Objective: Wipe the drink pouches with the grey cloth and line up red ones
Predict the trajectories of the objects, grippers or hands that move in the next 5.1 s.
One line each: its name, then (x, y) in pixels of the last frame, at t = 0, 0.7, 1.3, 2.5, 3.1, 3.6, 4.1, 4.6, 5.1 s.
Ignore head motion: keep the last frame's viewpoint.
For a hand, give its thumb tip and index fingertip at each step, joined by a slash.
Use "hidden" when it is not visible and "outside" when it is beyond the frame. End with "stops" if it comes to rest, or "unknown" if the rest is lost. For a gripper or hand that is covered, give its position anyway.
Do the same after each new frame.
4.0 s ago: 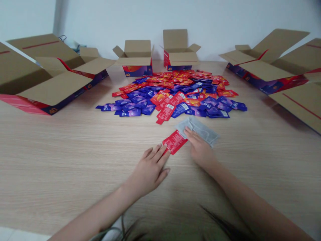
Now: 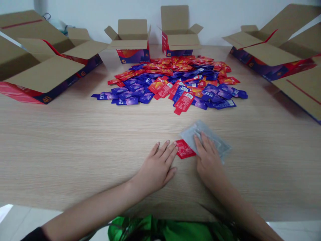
grey cloth: (206, 139) (180, 148) (183, 152) (191, 140) (193, 142) (206, 135) (201, 141) (201, 141) (208, 133)
red drink pouch: (185, 149) (189, 145) (193, 143) (186, 149) (180, 149) (187, 146) (182, 149) (181, 148) (185, 142)
left hand: (177, 169)/(178, 150) (178, 169)/(176, 158) (177, 169)/(177, 158) (179, 167)/(181, 148) (179, 170)/(183, 154) stops
right hand: (196, 156)/(187, 138) (177, 150)/(181, 136) (179, 154)/(181, 152) (193, 152)/(183, 138) (195, 150)/(185, 133) (196, 149)/(189, 133) (203, 154)/(190, 137) stops

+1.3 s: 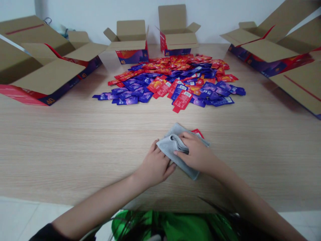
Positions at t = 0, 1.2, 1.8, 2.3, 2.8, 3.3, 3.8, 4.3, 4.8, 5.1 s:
grey cloth: (182, 149) (190, 138) (191, 139) (204, 133) (199, 138) (199, 139) (206, 130) (194, 142) (200, 122) (202, 120)
red drink pouch: (191, 140) (184, 146) (179, 146) (185, 143) (180, 146) (179, 145) (183, 140) (186, 135) stops
left hand: (176, 166)/(176, 155) (178, 164)/(180, 146) (179, 166)/(182, 151) (179, 167)/(183, 150) (179, 167)/(182, 151) (179, 167)/(182, 150) (178, 167)/(181, 150) (178, 166)/(181, 150) (179, 166)/(182, 147) (179, 166)/(182, 147)
right hand: (177, 151)/(179, 149) (192, 149)/(182, 136) (194, 148)/(184, 131) (194, 147)/(187, 131) (202, 151)/(189, 134) (201, 152)/(188, 135) (203, 152)/(189, 134) (199, 151)/(184, 136) (200, 143)/(185, 129) (202, 142)/(186, 128)

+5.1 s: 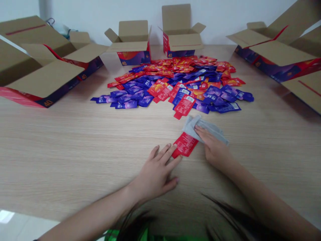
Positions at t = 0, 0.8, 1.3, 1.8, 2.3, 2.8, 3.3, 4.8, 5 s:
grey cloth: (205, 130) (189, 148) (201, 130) (199, 124) (198, 134) (196, 135) (196, 131) (198, 127) (191, 131)
red drink pouch: (185, 144) (188, 135) (185, 145) (187, 138) (187, 142) (188, 145) (183, 152) (176, 137) (173, 139)
left hand: (178, 182)/(182, 159) (178, 181)/(181, 161) (177, 181)/(181, 160) (187, 154)/(184, 138) (180, 147)/(179, 145) (181, 152)/(178, 148) (172, 157)/(173, 149) (173, 164)/(174, 143) (175, 166)/(174, 142)
right hand: (204, 153)/(187, 138) (201, 158)/(181, 147) (202, 153)/(184, 141) (205, 134)/(192, 123) (207, 144)/(197, 135) (207, 146)/(193, 137) (203, 141)/(193, 133) (194, 141)/(182, 128) (192, 141)/(180, 129)

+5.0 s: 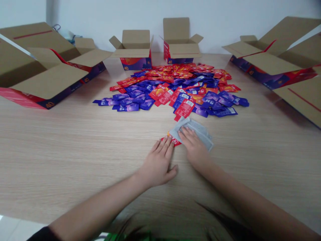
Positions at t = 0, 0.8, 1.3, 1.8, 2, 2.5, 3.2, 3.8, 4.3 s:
grey cloth: (192, 133) (194, 119) (179, 140) (197, 133) (185, 139) (187, 140) (189, 136) (191, 132) (200, 127)
red drink pouch: (174, 140) (180, 137) (185, 131) (176, 141) (185, 129) (186, 129) (171, 142) (175, 142) (179, 135)
left hand: (177, 167)/(175, 143) (174, 166)/(174, 146) (175, 167)/(174, 148) (176, 168)/(178, 149) (176, 168)/(176, 150) (176, 168)/(177, 150) (175, 168)/(175, 147) stops
right hand: (193, 143)/(181, 131) (196, 140)/(190, 122) (183, 151)/(173, 138) (192, 148)/(181, 133) (187, 152)/(175, 139) (190, 155)/(176, 140) (188, 150)/(177, 135) (191, 148)/(177, 134) (194, 143)/(183, 127)

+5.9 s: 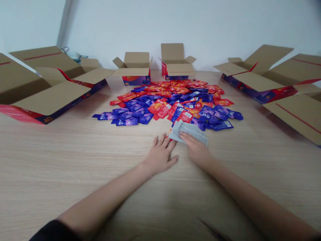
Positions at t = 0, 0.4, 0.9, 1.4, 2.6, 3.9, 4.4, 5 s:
grey cloth: (189, 133) (192, 112) (192, 111) (193, 114) (197, 147) (193, 165) (193, 165) (196, 154)
red drink pouch: (173, 135) hidden hidden hidden (190, 123) (189, 124) (188, 108) (188, 122)
purple drink pouch: (126, 121) (126, 121) (122, 121) (162, 158) (181, 155) (172, 165) (173, 163) (183, 159)
left hand: (178, 158)/(177, 141) (182, 125)/(181, 117) (144, 127)/(143, 118) (181, 189)/(185, 163) (179, 184)/(176, 161) (179, 189)/(180, 169) (179, 184)/(181, 168) (181, 187)/(180, 165)
right hand: (190, 147)/(177, 135) (190, 122)/(183, 112) (191, 122)/(184, 113) (192, 123)/(184, 113) (196, 163)/(183, 148) (189, 144)/(183, 134) (180, 111)/(181, 103) (197, 163)/(188, 148)

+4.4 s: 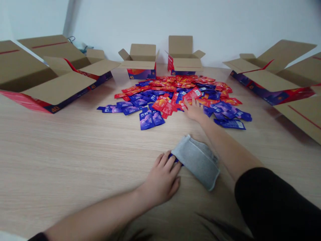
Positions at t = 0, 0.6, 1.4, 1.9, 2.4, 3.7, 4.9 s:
grey cloth: (197, 161) (199, 151) (196, 153) (206, 142) (189, 154) (188, 165) (190, 167)
red drink pouch: (193, 104) (193, 119) stops
purple drink pouch: (176, 159) (185, 156) (180, 156) (190, 155) (194, 149) (193, 145) hidden
left hand: (180, 179)/(183, 164) (182, 182)/(182, 161) (182, 184)/(182, 161) stops
right hand: (184, 107)/(186, 100) (199, 160)/(191, 145) (187, 158)/(186, 143) (204, 151)/(199, 136) (187, 164)/(180, 148) (186, 160)/(188, 145) (188, 154)/(187, 150)

